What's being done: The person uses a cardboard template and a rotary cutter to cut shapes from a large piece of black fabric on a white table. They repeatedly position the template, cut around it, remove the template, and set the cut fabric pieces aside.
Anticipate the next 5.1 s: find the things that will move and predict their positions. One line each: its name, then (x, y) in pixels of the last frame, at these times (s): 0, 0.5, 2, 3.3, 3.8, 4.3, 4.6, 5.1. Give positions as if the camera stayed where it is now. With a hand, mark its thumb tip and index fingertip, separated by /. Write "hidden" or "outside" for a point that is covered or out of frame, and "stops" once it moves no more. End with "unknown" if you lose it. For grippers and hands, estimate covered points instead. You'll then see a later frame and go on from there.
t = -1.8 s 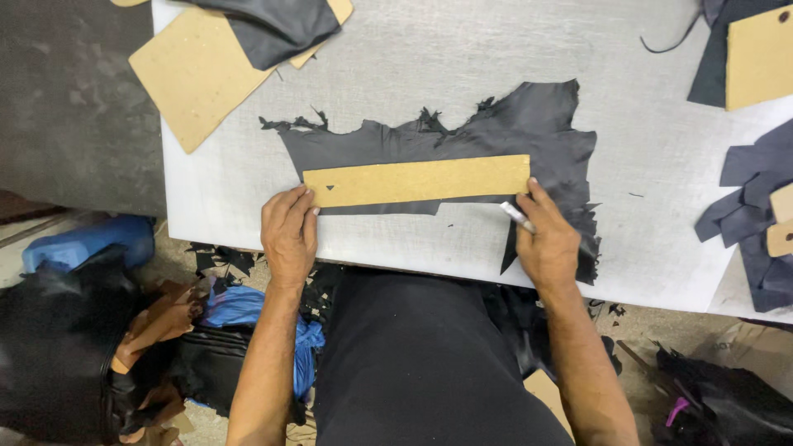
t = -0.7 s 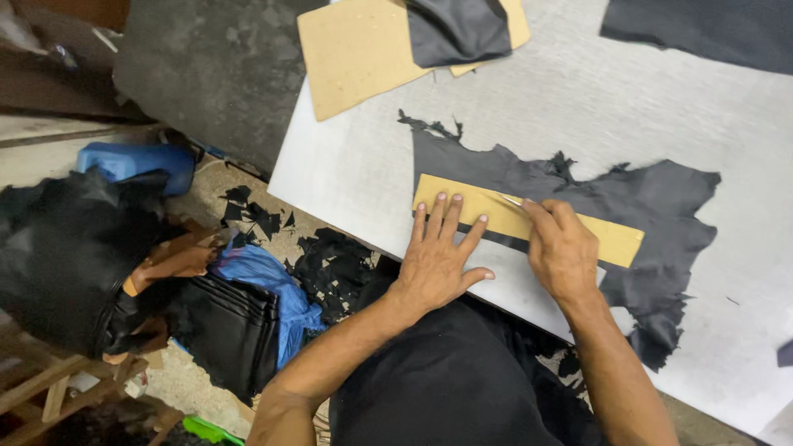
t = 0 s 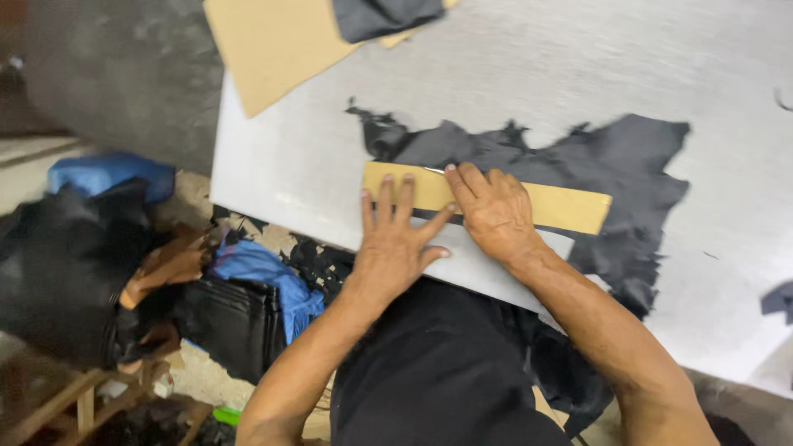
long narrow cardboard template: (487, 198) (516, 201) (459, 204) (539, 209) (625, 245) (625, 245) (625, 245) (574, 233)
silver cutting knife: (439, 171) (647, 216) (374, 187) (683, 260) (725, 370) (739, 368) (639, 302) (635, 275)
left hand: (449, 256)/(452, 208) (460, 256)/(456, 199) (466, 258)/(462, 194) (540, 267)/(544, 230) (557, 342)/(570, 320) (525, 327)/(535, 300) (519, 321)/(530, 296) (595, 271)/(622, 247)
right hand: (476, 207)/(461, 170) (669, 228)/(666, 220) (402, 164)/(375, 160) (688, 270)/(700, 256) (725, 378)/(705, 379) (721, 368)/(746, 356) (634, 318)/(653, 290) (628, 299)/(649, 267)

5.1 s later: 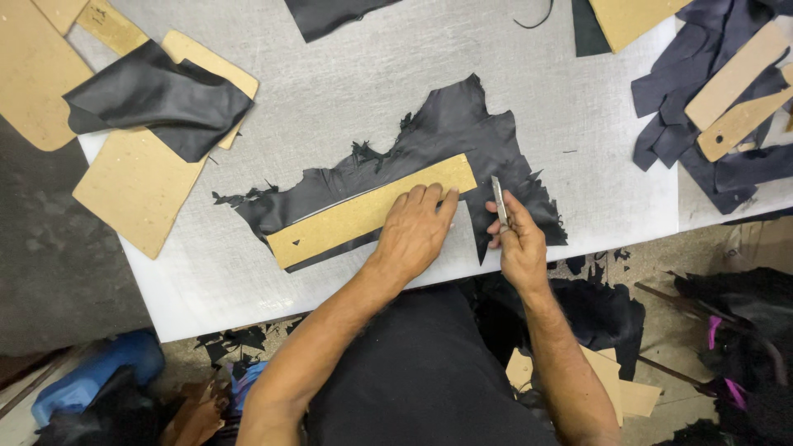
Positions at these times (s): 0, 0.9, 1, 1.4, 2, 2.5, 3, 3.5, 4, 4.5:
long narrow cardboard template: (372, 212) (375, 210) (370, 204) (388, 202) (368, 188) (389, 175) (322, 108) stops
silver cutting knife: (499, 204) (494, 202) (493, 197) (384, 236) (330, 238) (495, 171) (484, 209) (557, 112) (571, 89) (552, 38)
black leather strip: hidden hidden hidden hidden hidden hidden (475, 194) (515, 100) (509, 89) (600, 19)
wide black leather panel: (332, 15) (332, 15) (332, 15) (332, 15) (332, 15) (332, 15) (332, 15) (332, 15) (332, 15) outside
left hand: (447, 223)/(454, 192) (456, 196)/(465, 162) (452, 193)/(462, 161) (340, 210)/(359, 199) (313, 213)/(352, 193) (299, 231)/(319, 194) (402, 219)/(398, 185) (374, 167)/(370, 159) (377, 173)/(360, 176) (443, 133)/(409, 85)
right hand: (506, 227)/(506, 191) (504, 216)/(500, 196) (510, 225)/(503, 204) (413, 243)/(393, 232) (363, 240)/(343, 226) (518, 180)/(505, 163) (491, 185)/(499, 184) (562, 101)/(572, 99) (574, 94)/(577, 76) (565, 5)/outside

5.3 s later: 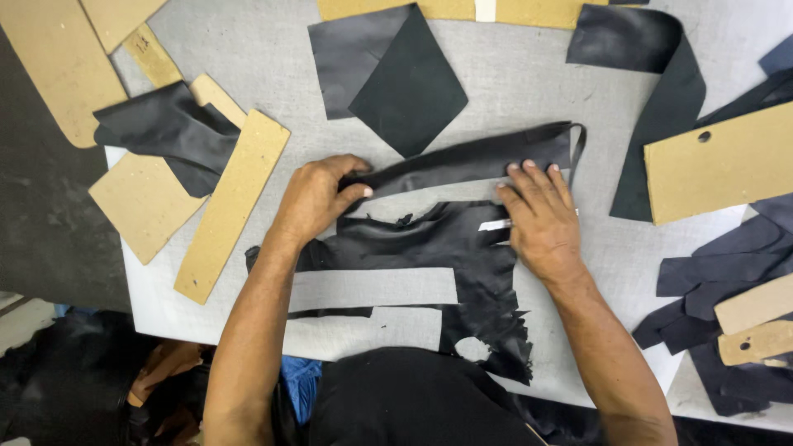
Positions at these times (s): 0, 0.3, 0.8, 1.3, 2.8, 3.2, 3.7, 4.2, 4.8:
silver cutting knife: (496, 225) (625, 215) (516, 355) (642, 236) (554, 182) (502, 182) (507, 152) (539, 212) (673, 127)
black leather strip: (452, 225) (452, 225) (452, 225) (452, 225) (452, 225) (452, 225) (452, 225) (465, 238) hidden
black leather strip: (465, 161) (439, 174) (416, 222) (416, 222) hidden hidden hidden hidden hidden
black leather strip: (669, 84) (673, 94) (557, 166) (467, 249) (411, 139) (397, 189) (414, 170) (447, 224) (517, 125)
left hand: (371, 187)/(368, 165) (327, 180)/(314, 157) (456, 294)/(475, 253) (366, 258)/(365, 246) (320, 182)/(302, 170) (332, 231)/(316, 215) (336, 183)/(319, 171) (363, 243)/(354, 227) (414, 159)/(407, 132)
right hand: (521, 202)/(507, 186) (631, 222)/(640, 201) (551, 316)/(535, 298) (592, 229)/(596, 218) (530, 189)/(555, 177) (489, 190)/(520, 175) (502, 164)/(515, 157) (527, 218)/(551, 208) (640, 132)/(677, 101)

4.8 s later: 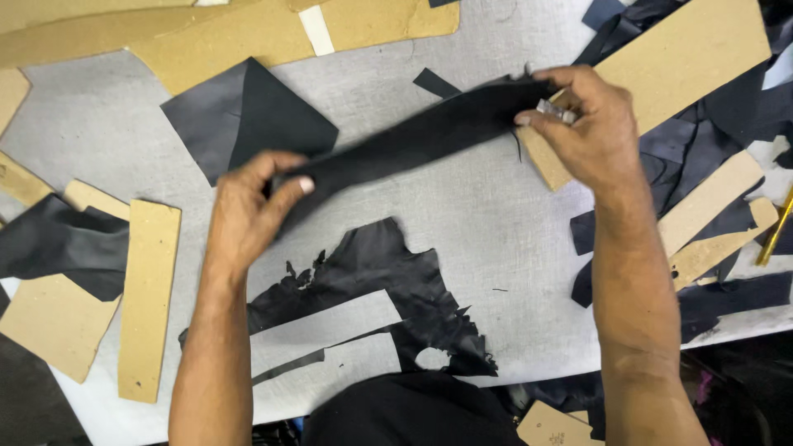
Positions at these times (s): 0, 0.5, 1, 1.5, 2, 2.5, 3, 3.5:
silver cutting knife: (555, 113) (576, 106) (591, 131) (605, 154) (757, 127) (472, 349) (432, 276) (456, 292)
black leather strip: (409, 140) (373, 111) (375, 111) (370, 112) (357, 114) (374, 126) hidden hidden
wide cardboard template with hole: (669, 68) (634, 64) outside outside hidden hidden hidden hidden
small ragged black leather scrap: hidden hidden hidden (673, 120) (683, 123) (436, 376) (323, 276) (281, 287)
left hand: (317, 195)/(305, 169) (300, 162)/(273, 133) (293, 160)/(274, 136) (285, 160)/(266, 134) (284, 165)/(255, 139) (396, 381)/(400, 359) (259, 314)/(245, 292) (200, 353)/(191, 348)
right hand: (527, 123)/(551, 87) (583, 125)/(576, 58) (646, 40)/(659, 4) (630, 145)/(647, 108) (714, 125)/(718, 120) (459, 357)/(452, 335) (417, 274)/(422, 261) (432, 298)/(456, 284)

